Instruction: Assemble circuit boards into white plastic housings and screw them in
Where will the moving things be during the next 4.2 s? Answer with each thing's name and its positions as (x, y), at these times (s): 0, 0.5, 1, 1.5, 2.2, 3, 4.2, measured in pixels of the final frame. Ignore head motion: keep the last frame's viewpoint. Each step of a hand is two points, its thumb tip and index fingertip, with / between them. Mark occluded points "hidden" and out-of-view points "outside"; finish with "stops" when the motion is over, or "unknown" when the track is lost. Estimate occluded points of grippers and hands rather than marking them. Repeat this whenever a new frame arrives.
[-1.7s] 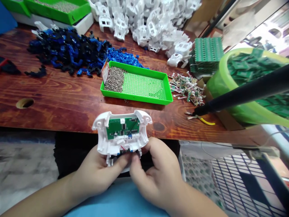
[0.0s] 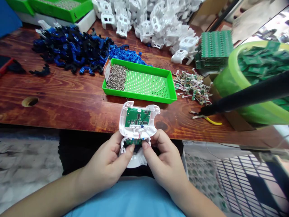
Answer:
white plastic housing with circuit boards: (137, 134) (136, 136) (143, 123) (149, 124) (147, 123) (148, 124) (148, 125)
black electric screwdriver: (251, 94) (251, 94) outside outside (238, 9) (232, 51) (234, 49)
left hand: (137, 142)/(140, 124) (142, 143)/(144, 134) (152, 125)/(152, 124) (159, 123)/(155, 123) (155, 122)/(153, 123) (156, 124)/(153, 121) (156, 126)/(154, 122)
right hand: (144, 144)/(146, 147) (153, 148)/(152, 142) (239, 68)/(281, 52) (202, 34)/(209, 30) (197, 35)/(200, 39) unknown

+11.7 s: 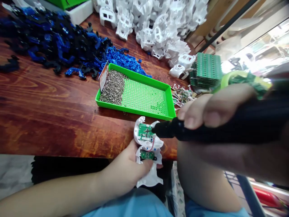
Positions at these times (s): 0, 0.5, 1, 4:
black electric screwdriver: (230, 125) (217, 113) hidden (229, 73)
left hand: (161, 159)/(155, 142) (163, 163)/(155, 142) (163, 161)/(154, 141) (158, 165)/(155, 142)

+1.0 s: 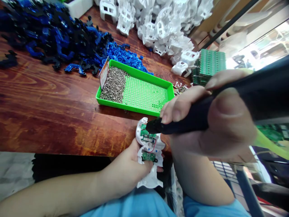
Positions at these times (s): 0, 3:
left hand: (165, 160)/(155, 140) (160, 164)/(157, 141)

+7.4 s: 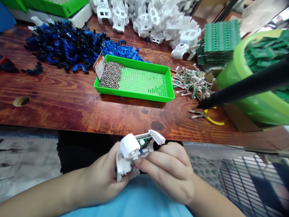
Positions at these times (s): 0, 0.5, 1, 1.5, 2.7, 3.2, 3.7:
white plastic housing with circuit boards: (135, 152) (136, 157) (135, 155) (145, 160) (198, 169) (209, 178) (225, 175)
left hand: (132, 168)/(138, 143) (125, 170)/(140, 150) (127, 171)/(138, 143) (129, 171)/(150, 154) unknown
right hand: (149, 166)/(137, 159) (152, 164)/(138, 157) (152, 156)/(153, 144) (159, 163)/(153, 146) (201, 180)/(199, 156) (203, 183)/(214, 176) (223, 185)/(226, 180)

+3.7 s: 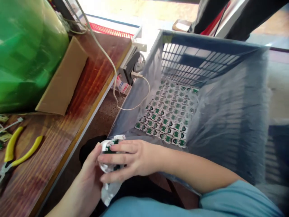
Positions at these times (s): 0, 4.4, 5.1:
right hand: (119, 175)/(106, 181) outside outside

